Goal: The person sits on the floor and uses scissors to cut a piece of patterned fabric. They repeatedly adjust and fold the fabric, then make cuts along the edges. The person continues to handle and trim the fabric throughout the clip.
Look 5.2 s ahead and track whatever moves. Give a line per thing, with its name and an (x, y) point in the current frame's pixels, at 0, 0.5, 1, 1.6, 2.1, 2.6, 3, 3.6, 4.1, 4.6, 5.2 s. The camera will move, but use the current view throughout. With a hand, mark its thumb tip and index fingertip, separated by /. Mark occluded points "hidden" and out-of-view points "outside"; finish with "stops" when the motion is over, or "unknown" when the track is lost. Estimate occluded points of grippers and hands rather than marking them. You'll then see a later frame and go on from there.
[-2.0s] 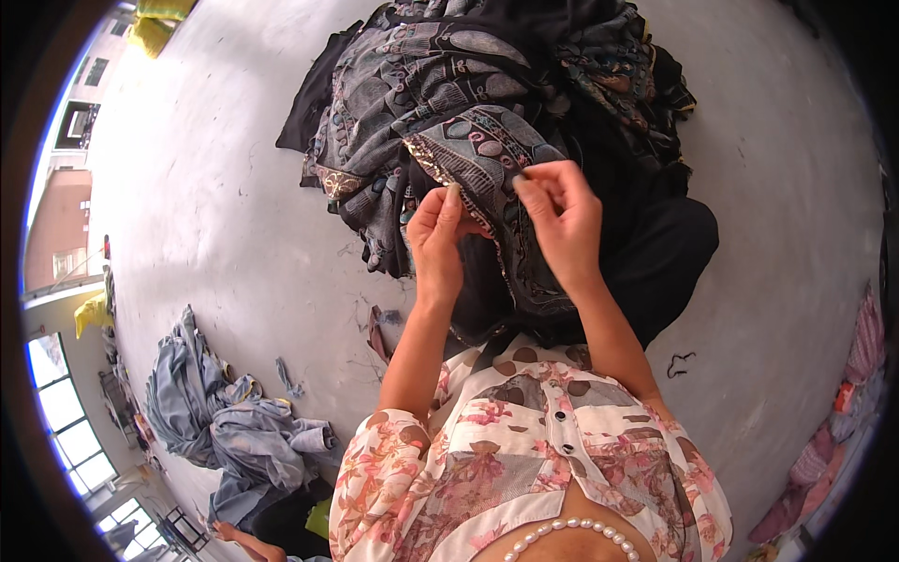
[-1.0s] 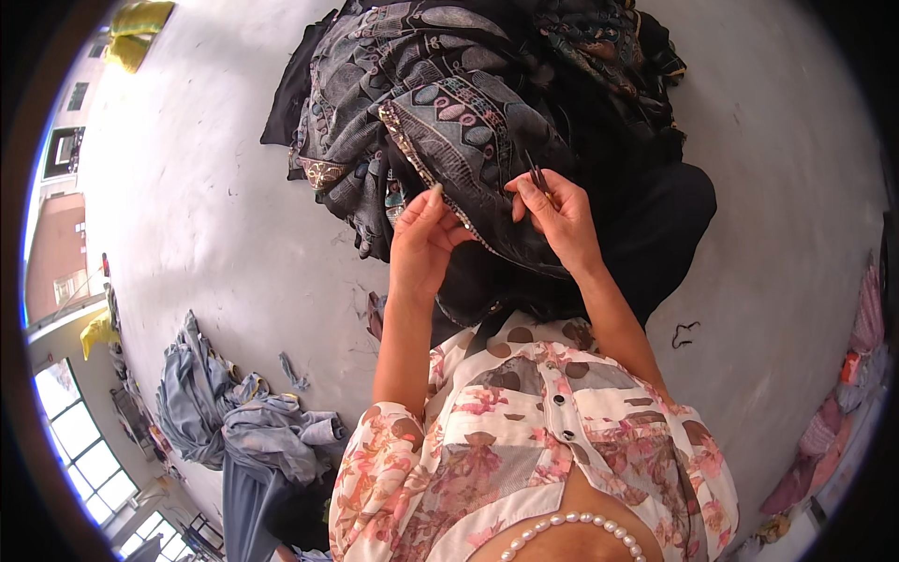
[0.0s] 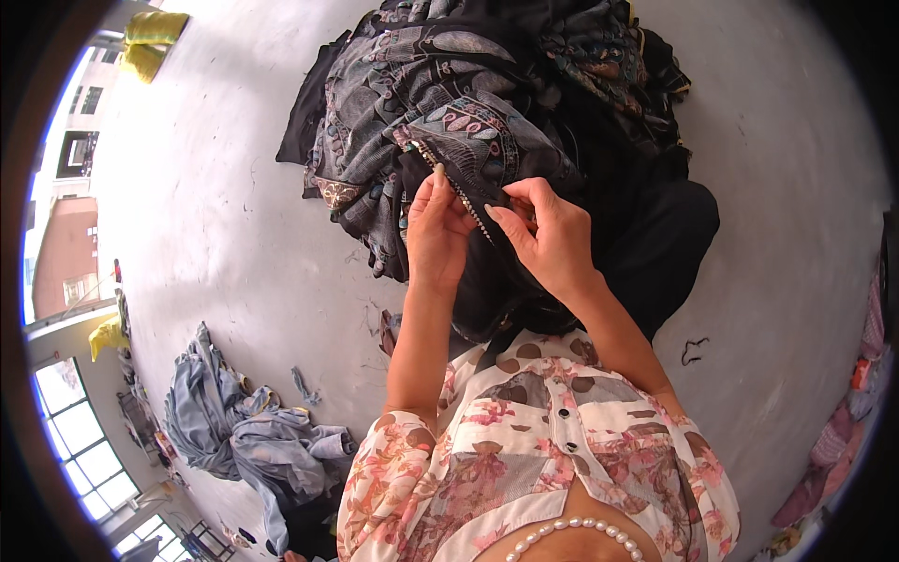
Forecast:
small thread snips: (521, 211) (545, 204) (530, 200) (540, 203) (520, 190) (580, 174) (548, 217) (565, 228) (567, 87) (530, 162) (503, 168)
grey patterned and black garment: (480, 157) (481, 155) (489, 147) (489, 142) (490, 139) (489, 172) (475, 143) (486, 152) (441, 132) (399, 126) (383, 132)
left hand: (434, 178)/(451, 168) (441, 176)/(459, 174) (469, 185)/(484, 185) (478, 193)/(489, 192) (489, 202)/(484, 201) (361, 139)/(377, 121) (345, 109)/(339, 106) (493, 256)/(482, 185) (368, 123)/(369, 107) (373, 169)/(341, 157) (377, 173)/(387, 187)
right hand: (495, 207)/(512, 193) (523, 198)/(534, 191) (508, 195)/(522, 189) (515, 195)/(526, 194) (499, 189)/(517, 188) (567, 192)/(563, 166) (534, 222)/(537, 209) (542, 242)/(549, 235) (539, 106)/(531, 101) (508, 166)/(510, 154) (489, 175)/(500, 156)

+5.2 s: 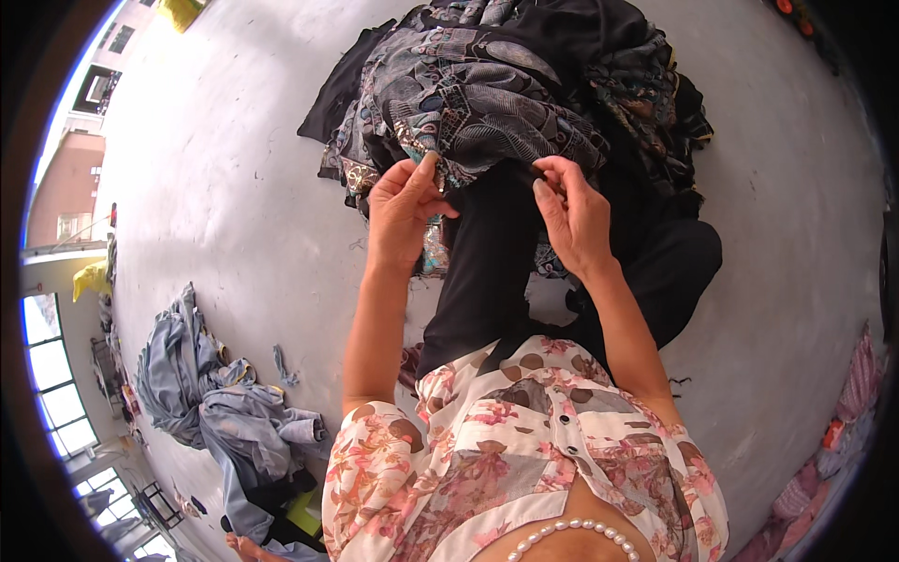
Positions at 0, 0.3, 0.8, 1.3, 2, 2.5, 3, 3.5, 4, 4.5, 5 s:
small thread snips: (545, 178) (529, 199) (578, 158) (679, 188) hidden hidden (614, 221) (642, 187) (555, 189) (575, 171) (604, 160)
grey patterned and black garment: (471, 115) (474, 109) (477, 110) (506, 95) (339, 162) stops
grey patterned and black garment: hidden hidden hidden (621, 198) (621, 198) (642, 211) (662, 224) (519, 132) (474, 166) (478, 178) (466, 183)
left hand: (424, 159)/(430, 174) (429, 157)/(436, 168) (414, 157)/(419, 169) (525, 166)/(539, 112) (432, 138)/(435, 111) (531, 225)/(537, 212) (595, 294)/(592, 262) (391, 133)/(416, 119) (383, 176)/(407, 165) (388, 189)/(398, 176) (383, 204)/(395, 193)
right hand: (531, 182)/(543, 167) (508, 201)/(526, 181) (581, 163)/(577, 156) (683, 195)/(676, 194) (587, 260)/(618, 248) (633, 263)/(642, 262) (600, 229)/(603, 236) (625, 179)/(617, 181) (534, 196)/(539, 180) (555, 183)/(556, 173) (570, 159)/(578, 148)

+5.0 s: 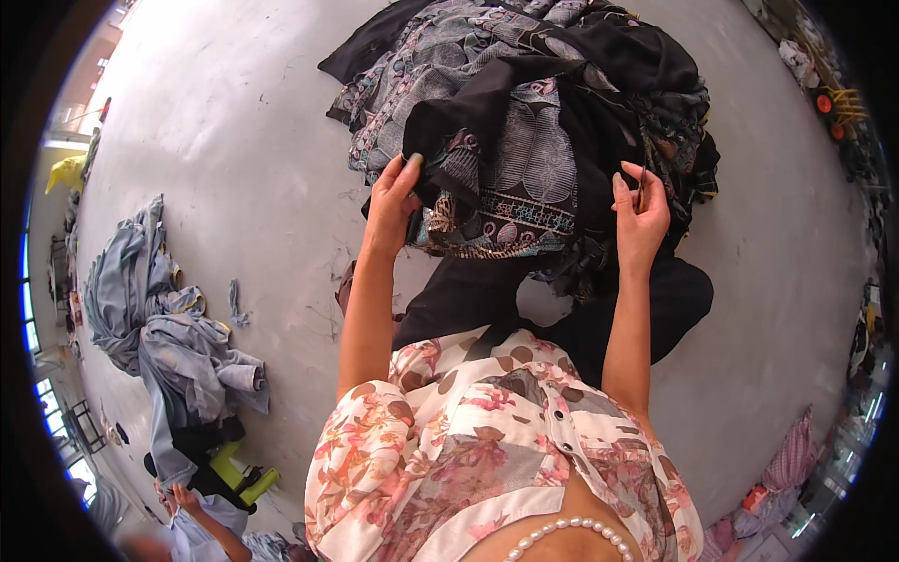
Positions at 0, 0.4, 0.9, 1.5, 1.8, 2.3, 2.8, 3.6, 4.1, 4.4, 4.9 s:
small thread snips: (642, 190) (482, 183) (503, 174) (532, 145) (530, 184) (529, 172) (521, 171) (680, 182) (644, 177) (603, 212) (585, 232)
grey patterned and black garment: (513, 166) (503, 145) (494, 139) (498, 123) (506, 125) (499, 121) (504, 116) (506, 136) (505, 146) (499, 154) (530, 164)
left hand: (410, 160)/(424, 152) (413, 158)/(417, 151) (440, 186)/(467, 210) (447, 163)/(458, 161) (449, 167)/(461, 163) (461, 172)/(472, 171) (473, 173)/(481, 178) (553, 203)/(559, 194) (372, 73)/(381, 66) (386, 154)/(386, 141) (483, 250)/(486, 218)
right hand: (612, 177)/(620, 170) (487, 184)/(482, 161) (483, 175)/(489, 171) (514, 153)/(526, 140) (517, 185)/(534, 175) (518, 162)/(533, 159) (506, 171)/(522, 162) (657, 175)/(644, 181) (625, 169)/(625, 166) (595, 213)/(598, 204) (565, 235)/(567, 245)

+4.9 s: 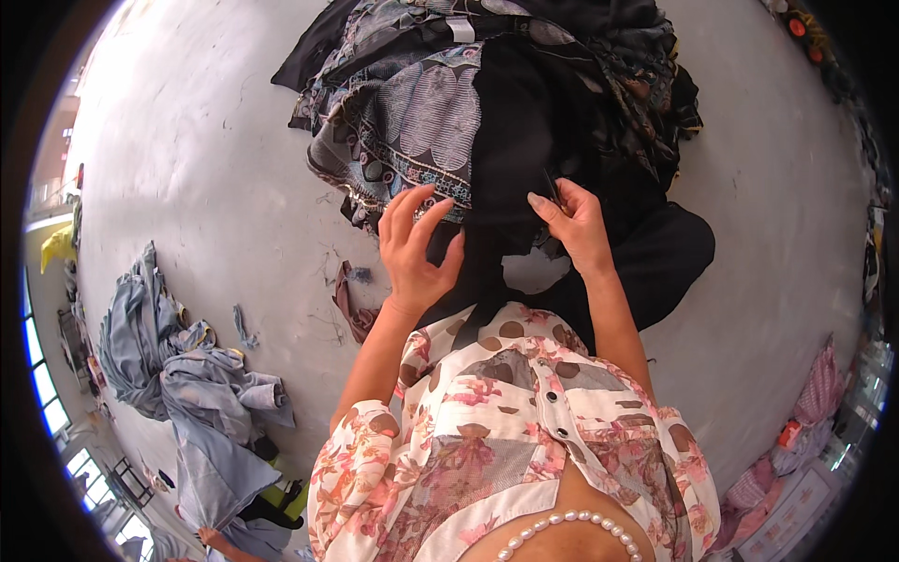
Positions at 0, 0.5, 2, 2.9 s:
small thread snips: (553, 191) (514, 29) (620, 67) (788, 176)
grey patterned and black garment: (464, 133) (463, 118) (477, 99) (553, 101)
left hand: (449, 230)/(442, 198) (436, 122)/(426, 85) (466, 176)/(447, 159) (453, 161)/(455, 139)
right hand: (531, 198)/(538, 208) (490, 32)/(466, 20) (593, 54)/(597, 58) (788, 150)/(780, 155)

